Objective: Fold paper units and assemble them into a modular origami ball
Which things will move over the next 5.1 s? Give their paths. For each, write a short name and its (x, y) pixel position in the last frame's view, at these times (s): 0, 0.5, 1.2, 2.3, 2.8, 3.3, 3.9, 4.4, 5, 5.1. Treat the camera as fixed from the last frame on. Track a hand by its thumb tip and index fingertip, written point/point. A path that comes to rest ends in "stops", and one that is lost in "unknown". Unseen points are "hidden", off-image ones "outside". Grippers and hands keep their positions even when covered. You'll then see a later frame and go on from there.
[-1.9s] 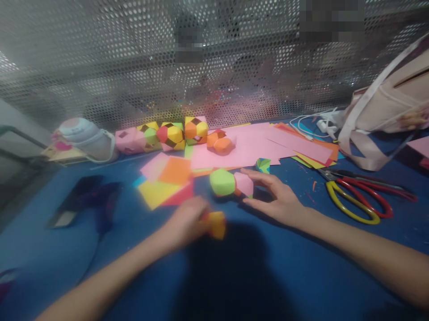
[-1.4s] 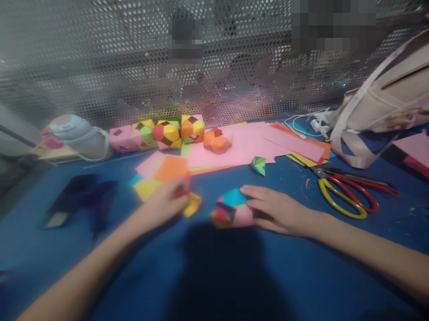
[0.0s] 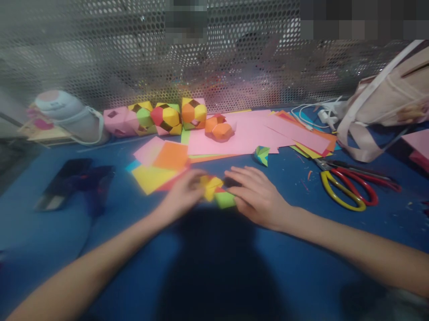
multicolored modular origami ball: (228, 193) (228, 192) (231, 193) (231, 203) (233, 204) (232, 203) (233, 201) (234, 203) (232, 201) (232, 201)
red and yellow folded paper unit: (210, 187) (212, 197) (208, 190) (203, 192) (209, 196) (211, 193) (206, 196) (211, 196) stops
left hand: (205, 190)/(208, 176) (214, 186)/(212, 189) (208, 192)/(212, 180) (209, 197)/(207, 184) (211, 204)/(213, 187) (211, 201)/(217, 185) (204, 198)/(199, 190) (209, 201)/(204, 199) (209, 192)/(213, 195) (211, 194)/(216, 194)
right hand: (236, 197)/(227, 195) (238, 193)/(235, 199) (243, 193)/(243, 202) (240, 203)/(240, 210) (240, 202)/(243, 210) (241, 201)/(243, 209) (242, 198)/(245, 208) (241, 201)/(243, 209) (237, 198)/(236, 206) (237, 198)/(236, 205)

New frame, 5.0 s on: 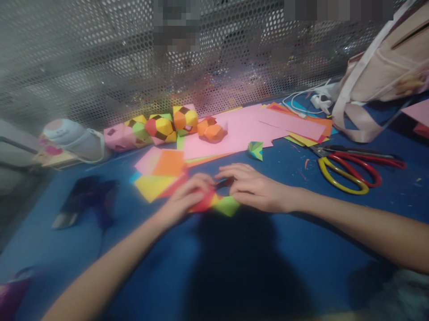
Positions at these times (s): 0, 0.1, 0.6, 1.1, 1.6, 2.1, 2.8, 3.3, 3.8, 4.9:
red and yellow folded paper unit: (204, 201) (205, 200) (209, 198) (212, 202) (215, 208) (213, 205) (209, 206) (213, 201) (211, 194) (212, 192)
left hand: (203, 194)/(208, 196) (205, 195)/(211, 196) (211, 197)/(217, 192) (209, 194)/(218, 194) (229, 219)/(227, 198) (226, 220)/(225, 190) (227, 227)/(210, 187) (227, 222)/(212, 185) (229, 219)/(209, 179) (217, 221)/(214, 178)
right hand: (232, 197)/(233, 204) (232, 196)/(233, 204) (231, 193)/(232, 202) (231, 194)/(233, 203) (231, 196)/(234, 207) (233, 194)/(222, 190) (222, 187)/(215, 172) (228, 190)/(215, 177) (229, 181)/(223, 167) (224, 185)/(219, 170)

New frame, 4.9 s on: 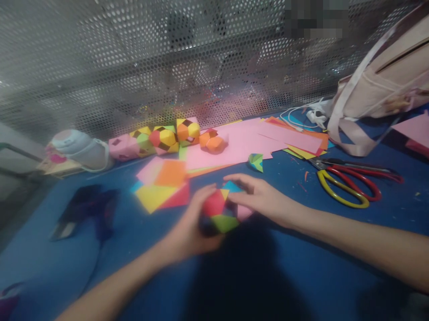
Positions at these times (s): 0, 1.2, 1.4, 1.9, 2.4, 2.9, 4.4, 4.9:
multicolored modular origami ball: (226, 208) (229, 208) (231, 208) (231, 207) (227, 196) (224, 197) (223, 202) (221, 206)
red and yellow folded paper unit: (214, 203) (219, 207) (222, 209) (223, 209) (217, 197) (210, 193) (211, 200) (211, 201)
left hand: (219, 234)/(217, 190) (227, 236)/(223, 197) (225, 235)/(224, 199) (224, 232)/(225, 197) (222, 209)/(209, 183) (221, 200)/(213, 182) (204, 192)/(206, 181) (209, 196)/(208, 184)
right hand: (227, 197)/(222, 181) (231, 191)/(230, 181) (233, 193)/(230, 182) (231, 190)/(230, 181) (234, 187)/(237, 179) (227, 196)/(227, 189) (230, 192)/(225, 189) (225, 197)/(218, 192)

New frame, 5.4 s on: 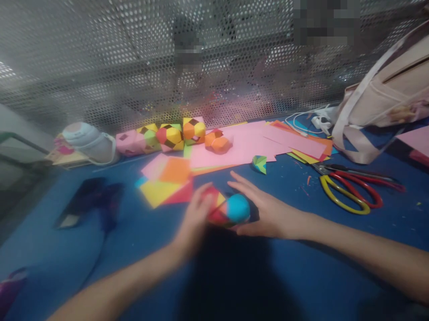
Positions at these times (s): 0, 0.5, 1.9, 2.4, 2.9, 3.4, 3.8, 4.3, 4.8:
multicolored modular origami ball: (229, 209) (229, 208) (233, 210) (233, 214) (232, 218) (234, 219) (232, 209) (232, 205) (232, 203)
red and yellow folded paper unit: (214, 200) (216, 200) (220, 204) (220, 204) (219, 205) (224, 205) (220, 198) stops
left hand: (209, 195)/(211, 184) (212, 195)/(214, 187) (219, 198)/(219, 190) (219, 198)/(221, 193) (221, 199)/(220, 192) (220, 198)/(222, 191) (220, 200)/(217, 183) (229, 216)/(223, 188) (223, 202)/(223, 188)
right hand: (236, 235)/(224, 185) (236, 226)/(231, 196) (246, 210)/(250, 199) (246, 204)/(248, 195) (239, 209)/(236, 201) (245, 248)/(229, 203) (240, 229)/(233, 190) (242, 212)/(234, 190) (241, 209)/(229, 188)

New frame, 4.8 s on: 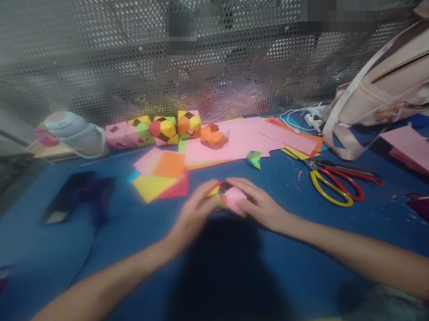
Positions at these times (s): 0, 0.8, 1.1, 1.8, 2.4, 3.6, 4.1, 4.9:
multicolored modular origami ball: (227, 197) (222, 189) (225, 184) (220, 174) (222, 177) (221, 180) stops
red and yellow folded paper unit: (214, 189) (214, 177) (222, 167) (223, 171) (229, 175) (230, 177) (228, 179) (227, 181)
left hand: (218, 196)/(218, 182) (221, 194)/(206, 172) (228, 190)/(212, 163) (217, 185)/(221, 164) (219, 176)/(216, 164) (216, 182)/(214, 168) (218, 180)/(215, 168) (214, 170)/(215, 165)
right hand: (236, 203)/(224, 183) (221, 204)/(232, 166) (218, 213)/(229, 168) (225, 173)/(216, 165) (231, 176)/(226, 169) (236, 173)/(229, 168) (232, 174)/(220, 166) (224, 200)/(217, 167)

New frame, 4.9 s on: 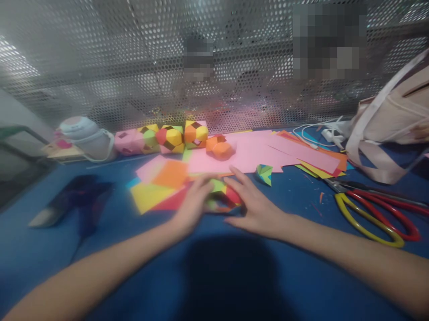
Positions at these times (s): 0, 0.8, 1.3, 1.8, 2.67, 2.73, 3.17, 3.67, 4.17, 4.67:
multicolored modular origami ball: (222, 196) (230, 191) (232, 195) (238, 201) (224, 225) (222, 225) (219, 207) (231, 212) (224, 215) (226, 219)
red and yellow folded paper unit: (231, 196) (240, 184) (234, 192) (245, 192) (221, 204) (221, 203) (212, 200) (218, 210) (219, 222) (218, 223)
left hand: (218, 183)/(219, 177) (219, 196)/(223, 177) (223, 200)/(225, 179) (223, 203)/(226, 198) (220, 194)/(230, 193) (222, 196)/(231, 194) (211, 188)/(212, 187) (225, 205)/(220, 189) (238, 232)/(226, 191) (237, 234)/(235, 196)
right hand: (227, 220)/(221, 179) (231, 202)/(227, 173) (229, 212)/(223, 179) (241, 213)/(229, 179) (231, 232)/(201, 192) (227, 228)/(199, 188) (221, 233)/(230, 178) (229, 229)/(229, 187) (230, 238)/(222, 193) (235, 241)/(222, 187)

